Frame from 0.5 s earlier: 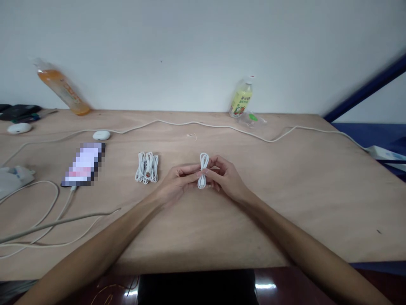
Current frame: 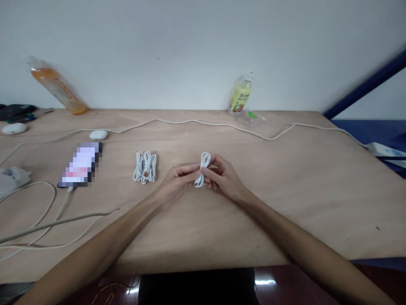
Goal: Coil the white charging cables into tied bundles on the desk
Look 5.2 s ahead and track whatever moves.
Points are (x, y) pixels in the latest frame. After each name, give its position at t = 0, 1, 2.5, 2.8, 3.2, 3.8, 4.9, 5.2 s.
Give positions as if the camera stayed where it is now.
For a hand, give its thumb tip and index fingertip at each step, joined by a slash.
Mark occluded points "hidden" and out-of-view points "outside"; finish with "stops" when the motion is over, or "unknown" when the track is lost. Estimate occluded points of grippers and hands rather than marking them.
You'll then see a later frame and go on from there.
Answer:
left hand: (207, 172)/(210, 167) (204, 170)/(201, 169) (201, 165)/(201, 162) (200, 165)/(201, 161) (200, 165)/(201, 160) (200, 165)/(202, 160) (201, 166)/(202, 159) (198, 163)/(199, 152)
right hand: (197, 169)/(205, 168) (200, 167)/(206, 170) (197, 175)/(194, 179) (197, 175)/(196, 178) (197, 175)/(195, 179) (197, 174)/(196, 182) (200, 167)/(201, 179) (201, 163)/(200, 179)

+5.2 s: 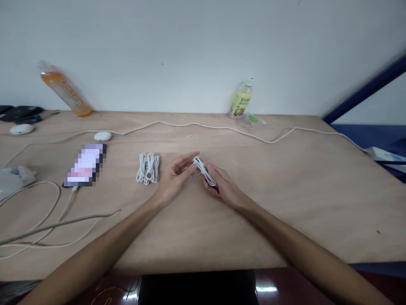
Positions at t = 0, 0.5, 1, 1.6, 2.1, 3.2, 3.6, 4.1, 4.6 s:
left hand: (200, 165)/(200, 154) (202, 168)/(202, 159) (203, 168)/(202, 160) (195, 160)/(193, 151) (196, 162)/(194, 151) (201, 166)/(199, 156) (203, 170)/(201, 161) (202, 168)/(202, 163) (201, 166)/(205, 161)
right hand: (203, 165)/(202, 181) (201, 167)/(200, 180) (200, 170)/(198, 181) (202, 168)/(197, 179) (201, 169)/(195, 183) (197, 175)/(195, 186) (192, 180)/(202, 192) (193, 178)/(200, 190) (199, 171)/(201, 182)

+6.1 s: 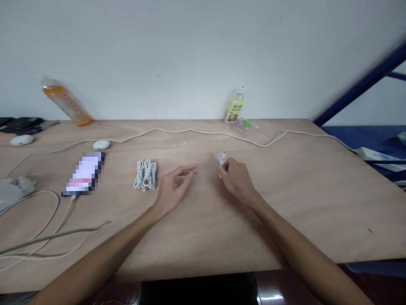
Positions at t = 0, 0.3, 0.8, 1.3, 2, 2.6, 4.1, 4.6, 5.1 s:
coiled white charging cable: (138, 175) (138, 175) (138, 175) (137, 171) (199, 168) (195, 169) stops
left hand: (193, 173)/(196, 167) (190, 174)/(193, 177) (139, 163)/(135, 167) (134, 162)/(132, 162) (202, 165)/(198, 157) (198, 166)/(200, 164) (200, 170)/(197, 164) (198, 170)/(191, 168) (196, 169)/(187, 169)
right hand: (219, 166)/(219, 171) (224, 167)/(225, 171) (222, 161)/(224, 161) (208, 169)/(209, 168) (196, 159)/(196, 166) (199, 166)/(200, 167) (197, 167)/(199, 172) (194, 170)/(197, 170) (196, 170)/(196, 172)

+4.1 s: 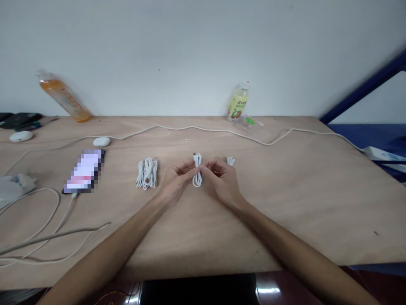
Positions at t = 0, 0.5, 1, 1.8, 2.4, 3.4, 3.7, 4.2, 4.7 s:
left hand: (202, 168)/(199, 163) (200, 169)/(193, 166) (198, 168)/(189, 167) (200, 166)/(195, 163) (200, 168)/(195, 165) (204, 173)/(193, 165) (203, 173)/(192, 164) (198, 166)/(192, 160) (198, 165)/(193, 160)

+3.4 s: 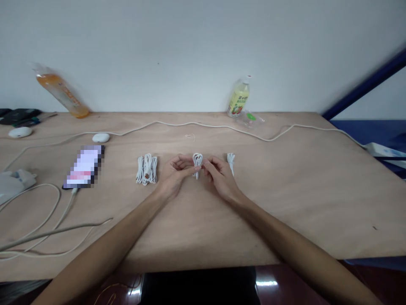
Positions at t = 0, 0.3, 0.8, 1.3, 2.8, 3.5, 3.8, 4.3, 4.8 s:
thin white twist tie: hidden hidden (200, 160) (201, 160) (201, 162) (201, 167) stops
left hand: (203, 169)/(193, 161) (203, 169)/(192, 160) (198, 162)/(192, 156) (197, 161)/(193, 157) (203, 164)/(195, 156) stops

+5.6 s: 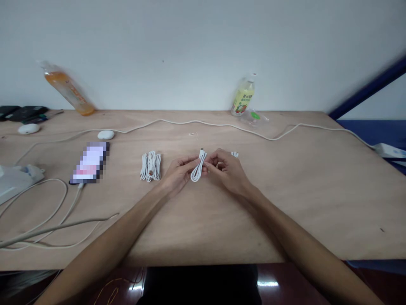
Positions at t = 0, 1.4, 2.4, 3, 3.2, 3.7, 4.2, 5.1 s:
coiled white charging cable: (199, 166) (194, 163) (187, 161) stops
thin white twist tie: (204, 164) (198, 169) (202, 154) (200, 157) (200, 158) (200, 157) (202, 156) (203, 154)
left hand: (204, 160)/(205, 160) (205, 161)/(188, 163) (207, 156)/(199, 161) (206, 156)/(199, 167) (205, 157)/(197, 165) (203, 158)/(199, 163) (204, 158)/(201, 161) (201, 159)/(201, 160)
right hand: (203, 163)/(205, 165) (198, 171)/(197, 177) (207, 156)/(204, 159) (204, 159)/(202, 161) (205, 159)/(203, 163) (205, 159)/(204, 162) stops

